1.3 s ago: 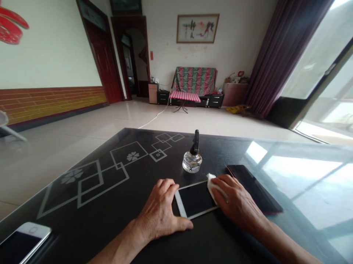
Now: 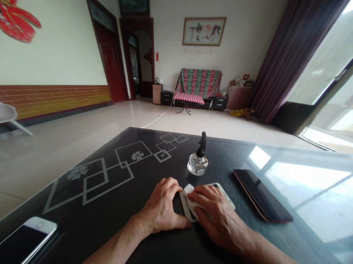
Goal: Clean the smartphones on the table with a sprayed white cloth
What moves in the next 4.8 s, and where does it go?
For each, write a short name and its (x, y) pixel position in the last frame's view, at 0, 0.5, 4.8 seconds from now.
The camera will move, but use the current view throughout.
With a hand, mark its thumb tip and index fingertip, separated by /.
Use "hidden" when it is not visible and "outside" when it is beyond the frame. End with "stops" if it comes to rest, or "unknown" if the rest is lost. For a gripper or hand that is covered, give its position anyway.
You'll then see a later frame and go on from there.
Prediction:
white cloth: (190, 199) (200, 192) hidden
right hand: (198, 206)/(187, 199) (202, 197)/(197, 197) unknown

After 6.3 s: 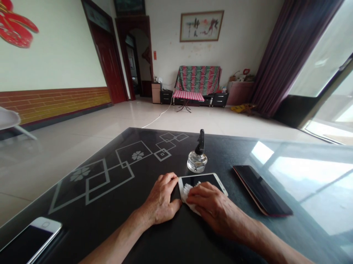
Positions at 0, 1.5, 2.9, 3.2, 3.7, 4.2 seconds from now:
white smartphone: (202, 186) (210, 185) (206, 188) (200, 192) stops
white cloth: (190, 198) (190, 196) (214, 187) (210, 194) (216, 192) (215, 190)
left hand: (177, 199)/(183, 183) (180, 201)/(183, 178) (189, 207)/(188, 177) (184, 206)/(185, 177) (184, 203)/(184, 177) (185, 203)/(185, 177)
right hand: (195, 205)/(186, 207) (202, 206)/(187, 201) (218, 186)/(207, 183) (214, 193)/(206, 194) (215, 185)/(208, 184) (215, 182)/(207, 179)

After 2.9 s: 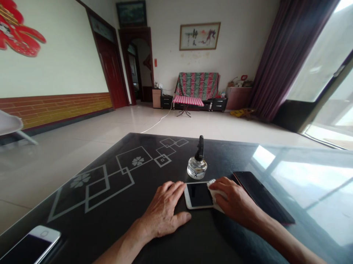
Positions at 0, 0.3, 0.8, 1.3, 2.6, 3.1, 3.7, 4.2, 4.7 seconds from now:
white smartphone: (206, 195) (200, 199) stops
white cloth: (215, 194) (210, 202) (216, 199) (215, 197) (218, 200) (217, 202) (202, 197) (195, 195) (200, 197)
right hand: (218, 193)/(207, 190) (214, 201)/(206, 201) (216, 192)/(208, 190) (215, 189)/(207, 185) (219, 196)/(212, 196) (215, 195)/(209, 196) (202, 196)/(195, 196) (195, 194)/(188, 194) (202, 196)/(194, 197)

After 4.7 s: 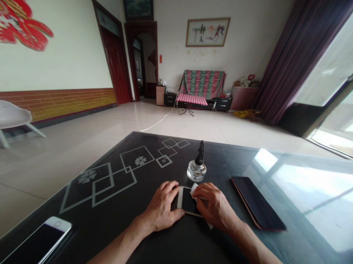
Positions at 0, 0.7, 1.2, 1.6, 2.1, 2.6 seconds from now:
white cloth: (197, 199) (204, 204) (188, 198) (207, 204) (207, 205) (188, 197)
right hand: (200, 199)/(192, 199) (204, 199)/(197, 201) (189, 198)/(181, 199) (206, 198)/(199, 199) (206, 198)/(196, 197) (190, 196)/(180, 194)

